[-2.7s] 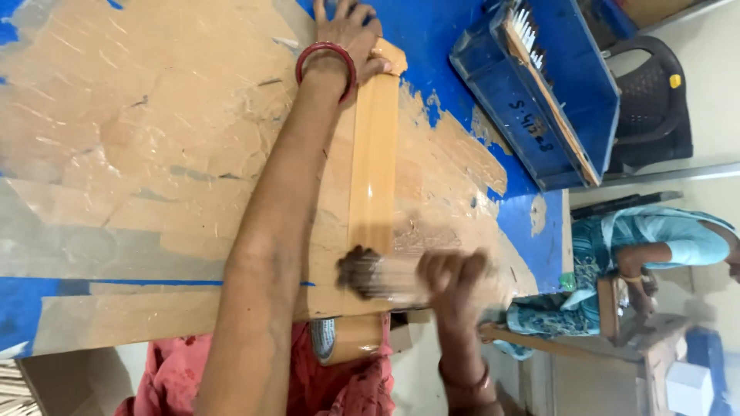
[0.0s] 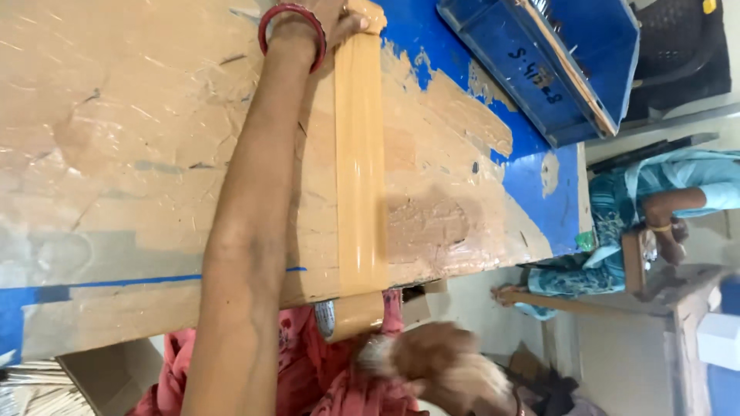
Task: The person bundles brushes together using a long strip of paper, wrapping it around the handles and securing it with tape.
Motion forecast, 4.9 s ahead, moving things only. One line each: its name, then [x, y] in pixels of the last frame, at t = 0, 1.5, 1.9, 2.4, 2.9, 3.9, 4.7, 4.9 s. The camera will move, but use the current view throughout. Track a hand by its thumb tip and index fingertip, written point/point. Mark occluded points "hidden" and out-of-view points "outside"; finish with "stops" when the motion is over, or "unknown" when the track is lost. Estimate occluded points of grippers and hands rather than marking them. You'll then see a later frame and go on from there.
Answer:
bundle of wooden-handled brushes: [437, 370] [388, 299] [396, 258] [403, 135] [440, 35] [393, 118] [408, 290] [441, 235]
brown tape roll with pulled-out strip: [361, 179] [359, 163] [356, 169] [361, 195] [363, 187] [361, 185] [358, 172] [357, 175]
left hand: [364, 23]/[344, 6] [373, 15]/outside [364, 20]/outside [365, 31]/outside [365, 33]/outside [366, 24]/outside [365, 27]/outside [367, 30]/outside
right hand: [424, 381]/[437, 375] [375, 340]/[378, 322] [568, 316]/[571, 289] [378, 117]/[395, 113] [404, 18]/[431, 14] [403, 110]/[433, 117] [410, 300]/[439, 313] [411, 238]/[433, 259]

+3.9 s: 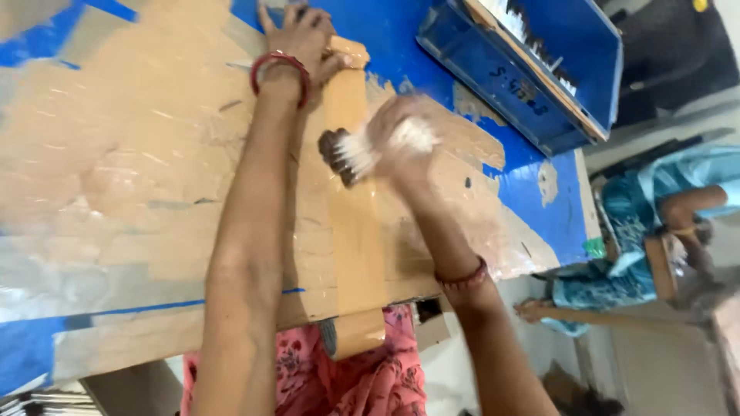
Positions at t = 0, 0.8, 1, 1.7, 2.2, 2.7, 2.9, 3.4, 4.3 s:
bundle of wooden-handled brushes: [379, 146] [408, 302] [434, 247] [380, 67] [369, 155] [448, 335] [406, 302] [390, 170] [390, 260]
brown tape roll with pulled-out strip: [355, 208] [351, 195] [351, 198] [357, 204] [354, 207] [346, 197] [347, 195] [350, 211] [347, 193]
right hand: [388, 138]/[415, 141] [413, 312]/[442, 322] [408, 253]/[430, 271] [365, 24]/[383, 43] [365, 134]/[373, 138] [444, 364]/[459, 358] [427, 311]/[447, 316] [414, 155]/[410, 156] [407, 254]/[400, 236]

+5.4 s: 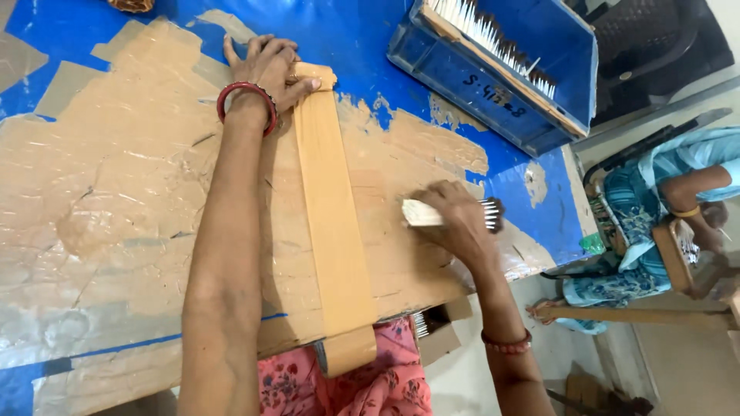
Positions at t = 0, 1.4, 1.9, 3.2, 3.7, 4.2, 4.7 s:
bundle of wooden-handled brushes: hidden [471, 8] [483, 9] [509, 32] [451, 111] [394, 78] [339, 89]
brown tape roll with pulled-out strip: [332, 220] [330, 219] [331, 219] [340, 223] [341, 223] stops
left hand: [316, 86]/[292, 55] [317, 83]/[293, 57] [319, 82]/[295, 59] [321, 89]/[301, 66] stops
right hand: [408, 222]/[415, 203] [463, 32]/[499, 14] [476, 41]/[500, 19] [478, 41]/[511, 17] [404, 142]/[414, 124] [435, 83]/[429, 63] [316, 82]/[330, 55]

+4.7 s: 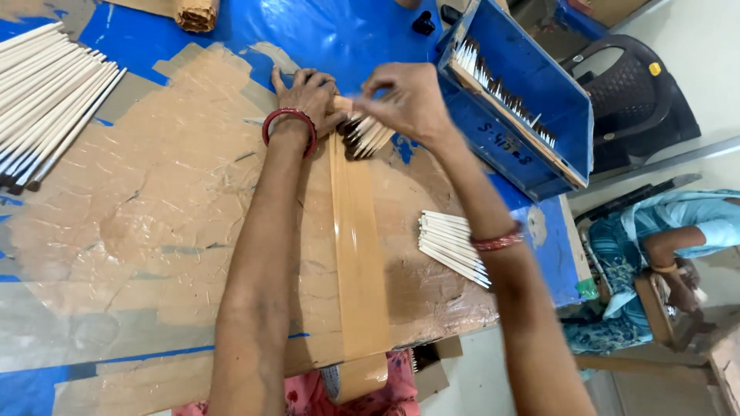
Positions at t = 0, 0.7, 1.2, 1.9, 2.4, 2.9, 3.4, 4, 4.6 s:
bundle of wooden-handled brushes: [375, 125] [380, 128] [390, 266] [386, 340] [427, 178] [411, 119] [401, 294] [461, 272] [380, 161]
right hand: [354, 116]/[370, 94] [402, 77]/[418, 96] [407, 240]/[431, 238] [398, 359]/[408, 359] [413, 167]/[434, 167] [372, 104]/[391, 111] [418, 293]/[422, 285] [416, 270]/[425, 274] [352, 156]/[370, 150]

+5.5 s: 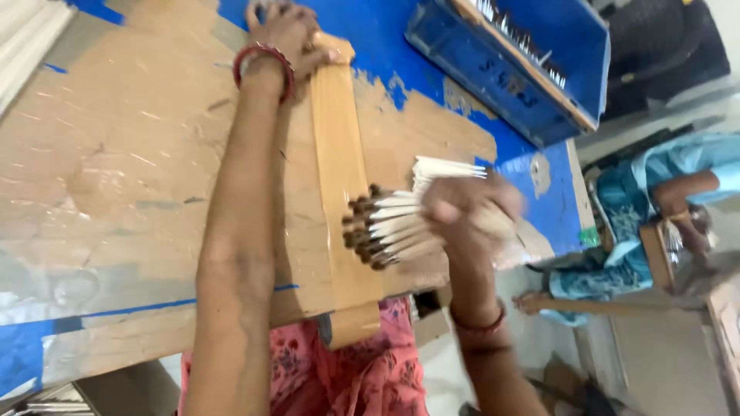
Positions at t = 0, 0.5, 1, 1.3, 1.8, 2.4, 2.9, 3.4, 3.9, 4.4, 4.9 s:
bundle of wooden-handled brushes: [422, 222] [393, 282] [339, 126] [332, 54] [391, 243] [394, 283] [356, 68] [384, 244] [422, 267] [346, 92] [434, 90]
left hand: [336, 63]/[320, 37] [340, 58]/[322, 32] [331, 54]/[310, 24] [324, 53]/[311, 19] [331, 54]/[312, 26] [332, 53]/[313, 20] [327, 51]/[307, 18] [330, 52]/[311, 18] [335, 52]/[315, 20] [331, 46]/[311, 13] [330, 44]/[310, 7]
right hand: [434, 208]/[450, 225] [406, 286]/[426, 293] [330, 89]/[345, 92] [323, 27]/[343, 31] [396, 238]/[409, 253] [393, 252]/[410, 258] [344, 49]/[361, 58] [377, 231]/[384, 224] [401, 274]/[413, 284] [329, 80]/[344, 69] [393, 97]/[404, 67]

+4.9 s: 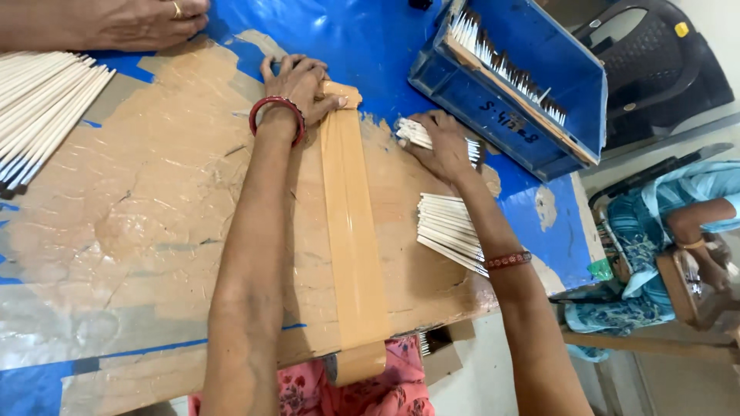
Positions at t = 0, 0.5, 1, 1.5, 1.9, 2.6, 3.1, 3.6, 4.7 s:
bundle of wooden-handled brushes: [439, 141] [446, 140] [451, 152] stops
brown tape roll with pulled-out strip: [350, 231] [351, 234] [326, 241] [338, 270] [359, 303] [383, 322] [384, 358] [376, 388] [399, 331]
left hand: [343, 105]/[324, 75] [341, 102]/[324, 73] [302, 113]/[280, 83] [318, 176]/[301, 157] [337, 292]/[336, 276] [342, 291]/[370, 262] [357, 341]/[369, 314] [352, 375]/[374, 357] [375, 246]/[374, 226]
right hand: [401, 147]/[410, 120] [392, 157]/[404, 106] [341, 189]/[363, 172] [334, 186]/[347, 174] [328, 189]/[334, 175] [392, 331]/[373, 306] [451, 373]/[432, 363] [403, 408]/[392, 373] [424, 408]/[407, 372]

